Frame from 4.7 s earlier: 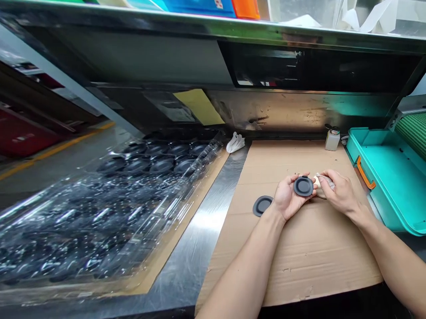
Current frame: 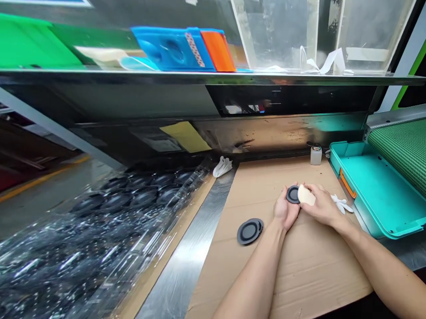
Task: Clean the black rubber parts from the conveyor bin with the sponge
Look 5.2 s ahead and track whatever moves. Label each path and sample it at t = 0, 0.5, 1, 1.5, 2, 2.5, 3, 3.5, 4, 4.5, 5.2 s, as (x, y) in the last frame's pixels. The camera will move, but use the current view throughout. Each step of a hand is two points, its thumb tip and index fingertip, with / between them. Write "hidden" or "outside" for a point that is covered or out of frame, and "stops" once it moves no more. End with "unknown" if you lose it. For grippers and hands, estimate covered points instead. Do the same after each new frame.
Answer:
black round rubber part: (294, 194) (299, 197) (300, 197) (301, 198) (285, 196) (286, 195) (286, 196) (298, 201) (306, 209) stops
cream half-round sponge: (306, 195) (308, 199) (306, 185) (312, 186) (313, 187) (311, 189) (309, 202) (312, 204) stops
small white cloth: (342, 205) (342, 205) (342, 205) (342, 205) (342, 205) (342, 205) (332, 206) (319, 207) (320, 215) (315, 214) (316, 218)
left hand: (287, 187)/(298, 182) (291, 188)/(303, 186) (292, 190)/(302, 186) (293, 189)/(302, 186) (275, 190)/(291, 187) (277, 192)/(293, 189) (278, 191)/(294, 190) (288, 186)/(305, 196) (306, 188)/(310, 209) (302, 186)/(307, 207) (307, 187)/(308, 208)
right hand: (305, 202)/(304, 184) (307, 197)/(302, 195) (304, 191)/(305, 189) (313, 186)/(312, 181) (314, 186)/(314, 180) (313, 188)/(312, 182) (312, 190)/(313, 189) (310, 192)/(306, 192) (309, 200)/(310, 207) (307, 198)/(306, 202) (307, 200)/(307, 204)

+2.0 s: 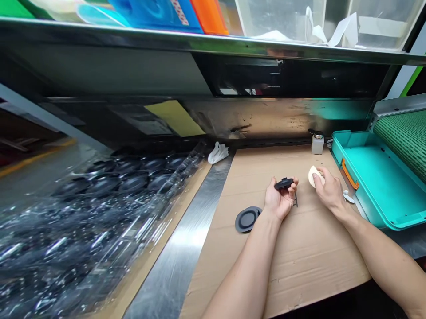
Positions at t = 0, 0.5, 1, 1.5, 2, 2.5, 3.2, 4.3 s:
black round rubber part: (284, 184) (285, 184) (286, 185) (298, 190) (306, 199) (304, 196) (306, 197) (297, 184)
cream half-round sponge: (314, 176) (312, 179) (309, 191) (313, 193) stops
small white cloth: (348, 197) (348, 197) (336, 197) (321, 197) (322, 205) (316, 204) (317, 208) (324, 194)
left hand: (275, 178)/(292, 176) (276, 180)/(294, 177) (277, 179)/(294, 179) (288, 175)/(306, 185) (308, 177)/(311, 198) (304, 174)/(308, 197) (308, 176)/(309, 197) (314, 188)/(287, 161)
right hand: (316, 175)/(315, 169) (314, 177)/(314, 172) (313, 179)/(314, 179) (311, 181)/(307, 181) (310, 190)/(311, 197) (308, 188)/(307, 192) (308, 189)/(307, 194) (321, 177)/(319, 179)

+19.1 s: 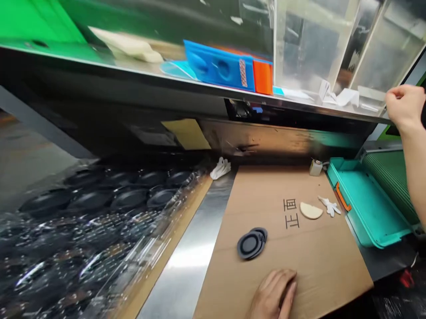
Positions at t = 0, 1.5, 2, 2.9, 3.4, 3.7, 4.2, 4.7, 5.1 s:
black round rubber part: hidden (412, 178) (412, 178) (295, 207) (296, 207) stops
cream half-round sponge: (311, 211) (299, 210) (300, 209) (302, 207) (304, 198) (296, 210) (298, 211) (304, 197) (308, 200)
right hand: (390, 94)/(387, 105) (297, 221)/(300, 212) unknown

